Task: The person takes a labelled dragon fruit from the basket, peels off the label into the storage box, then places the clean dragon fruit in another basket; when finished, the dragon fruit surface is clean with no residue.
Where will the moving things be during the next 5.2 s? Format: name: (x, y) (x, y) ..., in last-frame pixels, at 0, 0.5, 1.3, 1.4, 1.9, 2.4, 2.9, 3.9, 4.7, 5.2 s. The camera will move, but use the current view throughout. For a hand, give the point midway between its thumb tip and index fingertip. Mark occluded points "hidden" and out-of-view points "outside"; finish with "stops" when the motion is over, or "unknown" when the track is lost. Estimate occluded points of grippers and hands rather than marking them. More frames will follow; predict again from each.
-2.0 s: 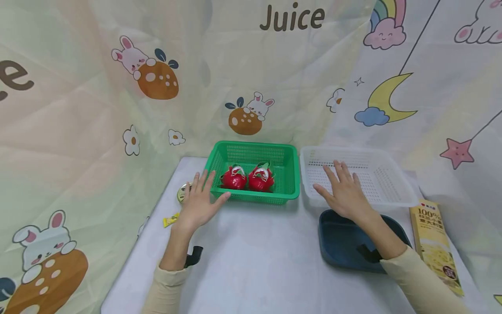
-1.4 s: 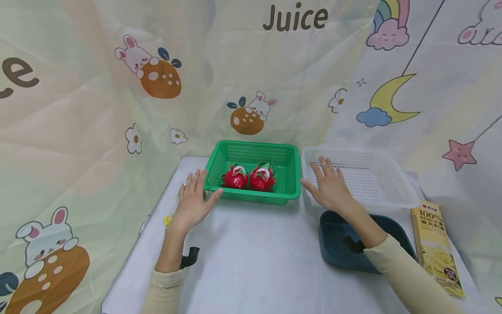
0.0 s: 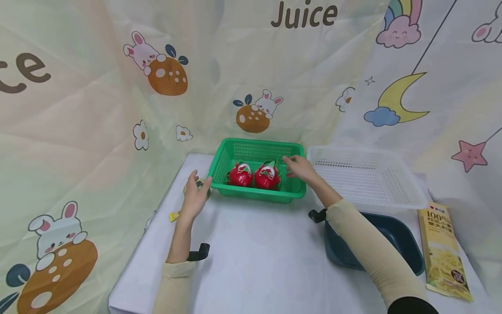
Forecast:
red dragon fruit: (267, 177) (267, 177) (267, 178) (266, 178) (267, 178) (266, 178) (268, 178) (272, 174) (275, 177) (277, 191)
round red and white sticker label: (267, 171) (267, 171) (267, 171) (267, 171) (267, 173) (266, 175) (268, 175) (272, 169) (278, 174) (280, 190)
left hand: (201, 173) (197, 176) (200, 183) stops
right hand: (288, 158) (290, 164) (287, 170) (287, 170) (282, 171) (282, 171) (284, 168) (289, 162) (293, 164) (296, 178)

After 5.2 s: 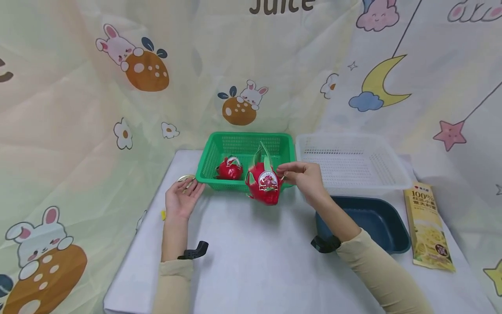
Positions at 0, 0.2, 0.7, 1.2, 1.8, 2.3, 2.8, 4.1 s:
red dragon fruit: (264, 183) (266, 191) (268, 217) (269, 228) stops
round red and white sticker label: (267, 181) (269, 190) (273, 217) (273, 229) (273, 232) (271, 225) stops
left hand: (189, 179) (189, 179) (189, 180) (190, 179) (190, 179) (190, 179) (192, 181) (249, 195)
right hand: (284, 168) (286, 177) (290, 201) (291, 214) (292, 220) (292, 216) (292, 210) (283, 208)

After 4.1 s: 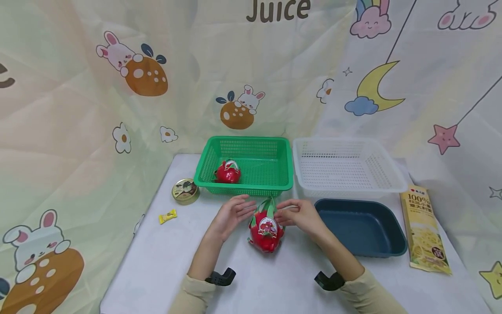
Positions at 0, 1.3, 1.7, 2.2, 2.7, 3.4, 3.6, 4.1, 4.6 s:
left hand: (246, 198) (248, 203) (250, 205) (249, 205) (252, 207) (255, 211) stops
right hand: (280, 210) (279, 221) (278, 222) (278, 223) (278, 224) (276, 222) (275, 224) (273, 225) (274, 229)

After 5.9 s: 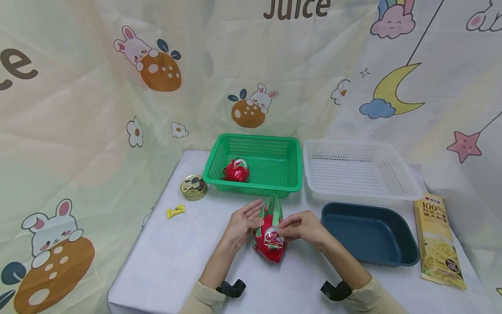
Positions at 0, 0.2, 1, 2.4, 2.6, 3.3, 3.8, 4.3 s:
round red and white sticker label: (274, 238) (274, 238) (275, 239) (294, 215) (304, 213) (331, 214) (341, 223) (341, 231)
right hand: (281, 232) (281, 231) (282, 230) (304, 211) (313, 209) (341, 208) (349, 214) (350, 224)

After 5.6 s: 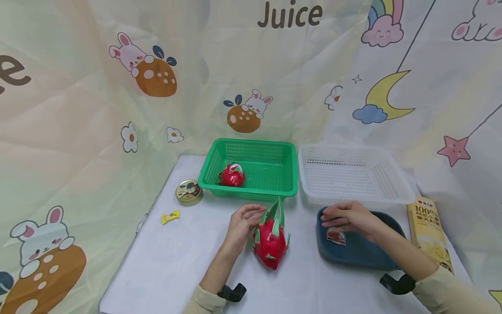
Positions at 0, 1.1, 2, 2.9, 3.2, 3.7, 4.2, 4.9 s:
red dragon fruit: (270, 242) (270, 243) (271, 247) (282, 243) (295, 225) (318, 196) (328, 178) (327, 170)
left hand: (260, 213) (262, 214) (260, 211) (262, 209) (265, 208) (275, 209) (287, 206) (303, 202)
right hand: (328, 214) (286, 231) (289, 232) (304, 227) (316, 214) (342, 189) (350, 172) (343, 163)

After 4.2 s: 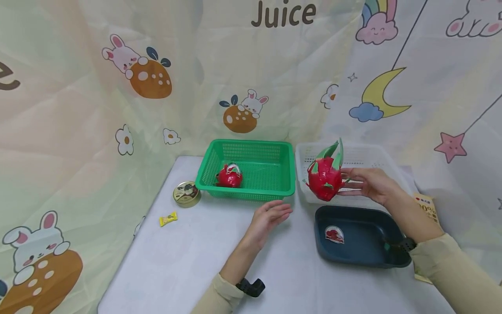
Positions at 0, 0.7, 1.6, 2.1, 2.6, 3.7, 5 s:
left hand: (284, 206) (300, 201) (302, 195) (300, 194) (296, 197) (252, 203) (203, 190)
right hand: (347, 171) (340, 162) (327, 170) (327, 169) (322, 159) (266, 160) (245, 171)

